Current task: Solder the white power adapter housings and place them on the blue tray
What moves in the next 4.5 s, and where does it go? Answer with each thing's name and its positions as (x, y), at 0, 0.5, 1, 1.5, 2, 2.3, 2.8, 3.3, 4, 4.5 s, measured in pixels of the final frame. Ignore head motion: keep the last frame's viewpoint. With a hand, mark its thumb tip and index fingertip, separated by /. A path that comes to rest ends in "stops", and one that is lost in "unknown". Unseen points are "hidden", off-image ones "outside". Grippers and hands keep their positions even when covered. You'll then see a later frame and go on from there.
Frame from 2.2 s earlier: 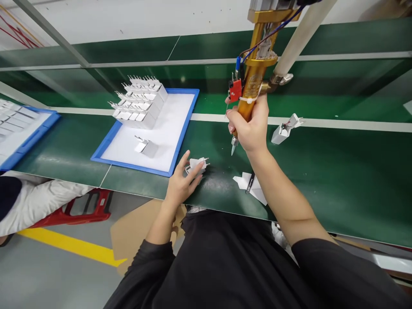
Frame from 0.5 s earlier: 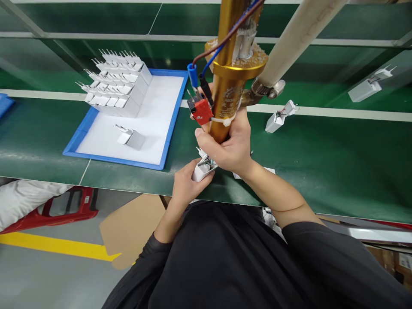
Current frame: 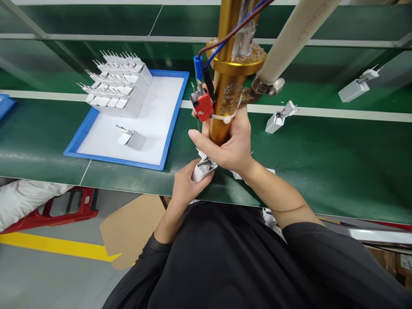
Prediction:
gold dispensing gun with red switch: (228, 89) (226, 93) (226, 92) (230, 97) (230, 95) (234, 83) (236, 80) (236, 80) (238, 78) (234, 78)
white power adapter: (204, 169) (205, 170) (206, 170) (213, 171) (212, 170) (202, 162) (204, 160) (204, 160) (203, 156) (205, 160)
left hand: (212, 173)/(205, 163) (211, 173)/(206, 162) (213, 174)/(208, 164) (225, 173)/(216, 167) (224, 172)/(216, 162) (207, 169)/(198, 151) (203, 170)/(202, 160) (204, 169)/(204, 159) (210, 155)/(206, 138) (210, 163)/(209, 152)
right hand: (192, 133)/(205, 102) (197, 130)/(201, 111) (188, 137)/(200, 117) (194, 140)/(192, 126) (188, 146)/(192, 129) (208, 132)/(216, 107) (206, 125)/(221, 111) (205, 125)/(222, 104) (212, 120)/(218, 110) (210, 119)/(218, 106)

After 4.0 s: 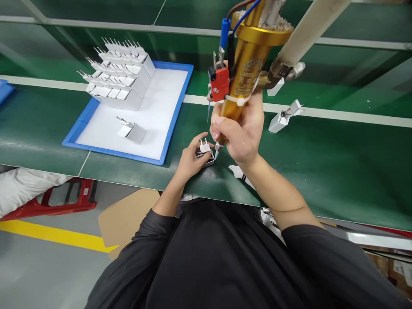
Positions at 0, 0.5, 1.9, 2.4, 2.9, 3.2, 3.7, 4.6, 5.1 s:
gold dispensing gun with red switch: (248, 70) (243, 71) (229, 76) (236, 57) (244, 59) (241, 67) (237, 88) (221, 97) (221, 95)
white power adapter: (205, 153) (206, 157) hidden (126, 131) stops
white power adapter: (276, 88) (276, 88) hidden hidden (207, 153) (198, 173) (200, 174) (209, 175) (209, 175)
left hand: (211, 152)/(208, 135) (211, 160)/(210, 149) (167, 112)/(146, 77) unknown
right hand: (218, 115)/(224, 104) (215, 114)/(224, 100) (211, 99)/(216, 87) (222, 85)/(227, 87) (219, 91)/(223, 83) (214, 95)/(219, 91) (184, 137)/(205, 114) (191, 138)/(195, 121) (190, 138)/(195, 127)

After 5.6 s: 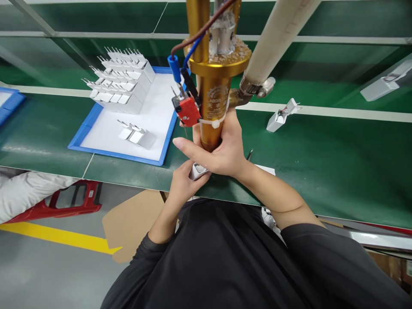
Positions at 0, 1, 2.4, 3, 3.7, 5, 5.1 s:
gold dispensing gun with red switch: (214, 94) (222, 94) (233, 72) (233, 73) (233, 73) (228, 72) (228, 73)
white power adapter: (198, 171) (211, 170) (191, 161) stops
left hand: (209, 173)/(205, 163) (226, 169)/(212, 160) (199, 164)/(188, 147) (194, 171)/(193, 162) (194, 169)/(189, 163) (200, 160)/(193, 154) (200, 160)/(192, 154)
right hand: (175, 145)/(193, 129) (187, 143)/(201, 127) (198, 112)/(216, 85) (198, 114)/(211, 95) (198, 114)/(209, 95) (191, 109)/(205, 104) (191, 110)/(204, 105)

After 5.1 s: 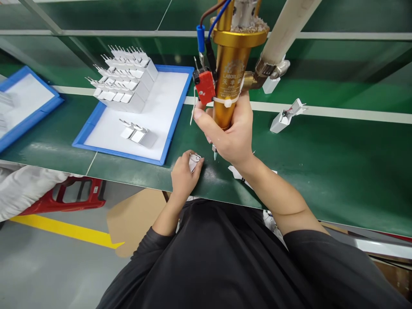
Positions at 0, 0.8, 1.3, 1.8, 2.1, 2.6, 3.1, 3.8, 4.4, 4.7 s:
gold dispensing gun with red switch: (232, 72) (235, 78) (234, 73) (240, 81) (244, 80) (246, 78) (263, 54) (255, 53) (239, 71) (231, 84)
white power adapter: (129, 132) (133, 138) (119, 147) (84, 113) (93, 106) (93, 110) (93, 106) stops
white power adapter: (194, 161) (147, 152) (112, 146) (77, 110) (86, 103) (86, 108) (86, 104) stops
white power adapter: (140, 136) (144, 142) (130, 147) (94, 116) (103, 110) (102, 113) (104, 109) stops
white power adapter: (271, 84) (271, 84) (271, 84) (271, 84) (271, 84) (271, 84) (271, 84) (201, 115) (192, 157) (200, 165)
left hand: (201, 160)/(193, 154) (160, 141)/(121, 116) (111, 138)/(116, 125) (112, 118)/(64, 100) (120, 117)/(70, 93) (117, 121)/(82, 108) (157, 70)/(141, 46) (195, 130)/(190, 109) (202, 162)/(196, 148) (209, 168)/(201, 161)
right hand: (192, 111)/(206, 105) (197, 119)/(212, 110) (197, 119)/(212, 107) (200, 119)/(210, 115) (204, 117)/(211, 114) (205, 113)/(213, 111) (225, 87)/(233, 85) (223, 87)/(231, 83) (203, 110)/(217, 97) (181, 133)/(202, 114)

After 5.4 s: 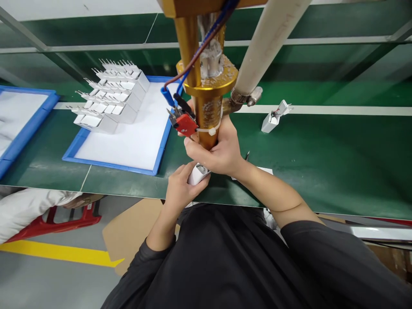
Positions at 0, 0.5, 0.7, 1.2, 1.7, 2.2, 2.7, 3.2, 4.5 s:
gold dispensing gun with red switch: (209, 105) (208, 104) (210, 101) (210, 103) (215, 102) (217, 92) (219, 89) (223, 85) (218, 85)
white power adapter: (198, 174) (198, 175) (196, 175) (205, 177) (204, 175) (197, 169) (183, 170) (183, 167) (197, 166)
left hand: (206, 176)/(200, 164) (207, 176)/(202, 165) (206, 176)/(200, 165) (220, 176)/(212, 169) (222, 174)/(212, 169) (214, 171)/(205, 162) (202, 174)/(194, 163) (196, 166)/(196, 149) (203, 170)/(198, 158)
right hand: (187, 143)/(194, 133) (182, 144)/(187, 134) (181, 144)/(193, 138) (181, 147)/(194, 139) (189, 144)/(190, 129) (194, 142)/(199, 121) (199, 129)/(209, 106) (197, 129)/(205, 109) (195, 128)/(202, 113)

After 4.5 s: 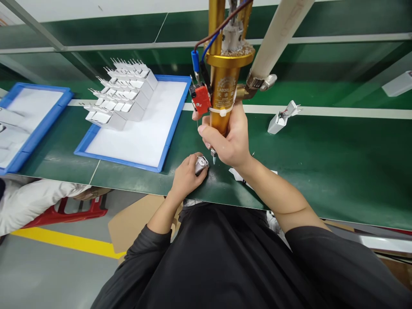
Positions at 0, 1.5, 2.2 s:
gold dispensing gun with red switch: (225, 84) (237, 80) (238, 79)
white power adapter: (201, 164) (170, 160) (172, 165)
left hand: (206, 168)/(202, 157) (160, 147)/(179, 146) (152, 149)/(175, 145)
right hand: (201, 127)/(208, 112) (206, 120)/(216, 100) (208, 120)/(218, 106)

